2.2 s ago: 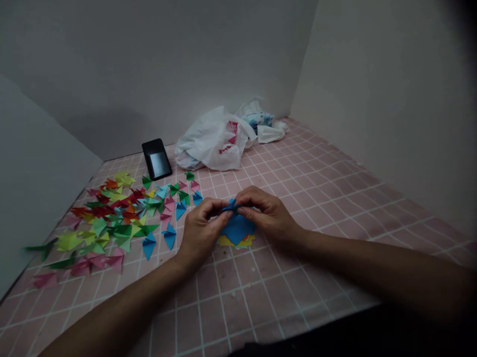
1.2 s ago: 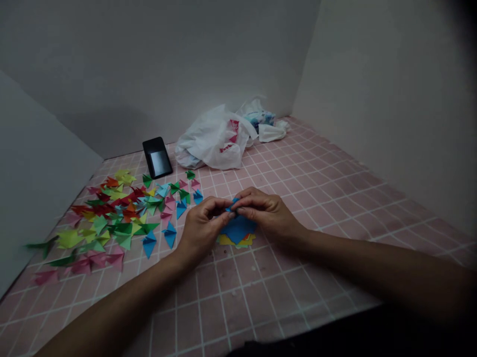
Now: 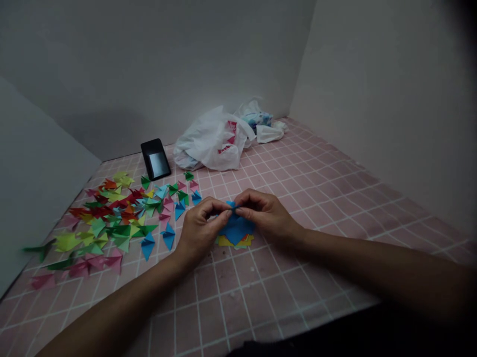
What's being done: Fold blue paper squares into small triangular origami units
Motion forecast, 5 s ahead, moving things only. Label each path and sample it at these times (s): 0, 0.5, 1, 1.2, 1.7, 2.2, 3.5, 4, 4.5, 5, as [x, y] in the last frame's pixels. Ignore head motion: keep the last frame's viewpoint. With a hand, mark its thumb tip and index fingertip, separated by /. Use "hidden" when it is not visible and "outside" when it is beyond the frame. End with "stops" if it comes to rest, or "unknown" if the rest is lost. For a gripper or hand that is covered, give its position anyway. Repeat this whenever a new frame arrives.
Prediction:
right hand: [235, 212]/[237, 210] [236, 209]/[241, 211] [237, 209]/[243, 212] [236, 209]/[241, 212] [235, 211]/[239, 211] [240, 210]/[239, 215] [236, 210]/[235, 199] [233, 214]/[237, 214] [234, 211]/[241, 213] [235, 210]/[241, 213]

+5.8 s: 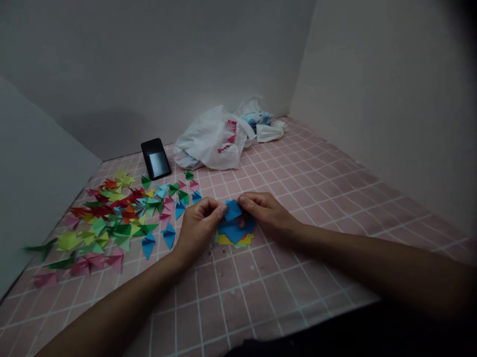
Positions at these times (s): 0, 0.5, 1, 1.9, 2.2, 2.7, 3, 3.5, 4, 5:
left hand: [228, 207]/[223, 215] [227, 204]/[225, 216] [230, 206]/[229, 218] [237, 213]/[234, 220] [235, 213]/[226, 226] [230, 206]/[226, 214] [233, 207]/[227, 215] [232, 208]/[226, 215] [235, 210]/[229, 216] [228, 207]/[229, 218]
right hand: [235, 201]/[240, 216] [234, 210]/[241, 221] [233, 213]/[245, 221] [234, 207]/[243, 216] [235, 205]/[241, 214] [236, 206]/[240, 206] [237, 207]/[240, 206] [238, 206]/[239, 205] [238, 206]/[240, 208] [238, 212]/[234, 218]

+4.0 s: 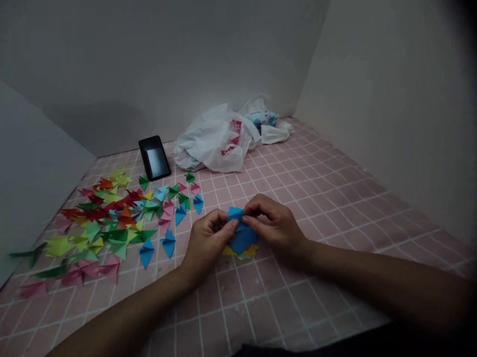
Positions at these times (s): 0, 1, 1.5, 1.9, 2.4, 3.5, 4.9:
left hand: [241, 221]/[233, 227] [233, 218]/[234, 229] [233, 217]/[232, 229] [233, 214]/[230, 228] [230, 214]/[228, 226] [238, 217]/[233, 229] [237, 217]/[231, 231]
right hand: [244, 216]/[247, 219] [246, 226]/[241, 232] [243, 234]/[240, 242] [246, 220]/[241, 226] [242, 212]/[241, 205] [240, 224]/[240, 214] [241, 225]/[239, 227]

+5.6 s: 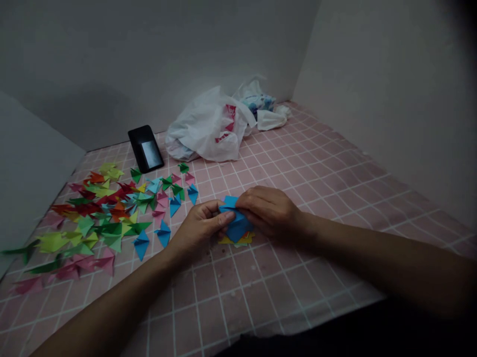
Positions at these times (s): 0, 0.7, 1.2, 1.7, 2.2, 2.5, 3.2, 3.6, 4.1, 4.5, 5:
left hand: [239, 213]/[230, 219] [229, 213]/[228, 223] [229, 209]/[225, 227] [226, 206]/[223, 223] [233, 213]/[229, 200] [233, 213]/[230, 207] [234, 216]/[233, 214] [233, 217]/[235, 215] [231, 214]/[229, 208] [232, 214]/[230, 208] [234, 213]/[233, 213]
right hand: [242, 212]/[234, 215] [241, 216]/[234, 221] [238, 220]/[234, 221] [236, 206]/[237, 211] [232, 208]/[242, 217] [232, 207]/[240, 215] [234, 214]/[244, 223] [235, 213]/[244, 222] [235, 212]/[238, 212] [236, 214]/[238, 208] [233, 215]/[240, 212]

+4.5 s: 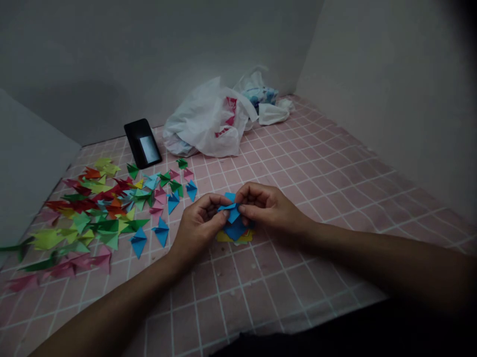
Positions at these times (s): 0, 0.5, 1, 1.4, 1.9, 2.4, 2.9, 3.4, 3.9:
left hand: [232, 211]/[229, 205] [234, 211]/[233, 211] [235, 207]/[233, 217] stops

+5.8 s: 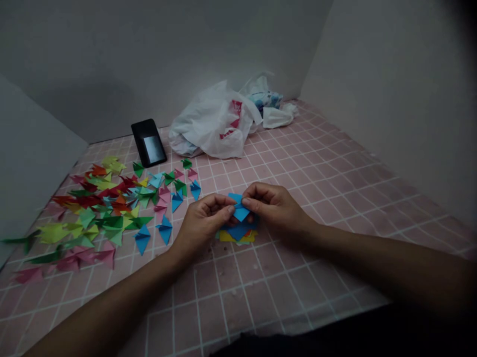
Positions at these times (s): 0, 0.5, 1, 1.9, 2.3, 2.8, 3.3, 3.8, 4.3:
left hand: [239, 208]/[235, 207] [234, 203]/[226, 206] [233, 204]/[224, 207] [236, 208]/[228, 210] [237, 207]/[230, 207] [242, 210]/[233, 203] [242, 209]/[232, 206] [243, 210]/[233, 207] [241, 208]/[229, 208]
right hand: [239, 202]/[244, 208] [239, 214]/[233, 213] [238, 214]/[234, 213] [240, 216]/[235, 218] [242, 207]/[244, 210] [242, 204]/[246, 206] [241, 206]/[247, 209] [240, 209]/[246, 213] [240, 210]/[245, 201]

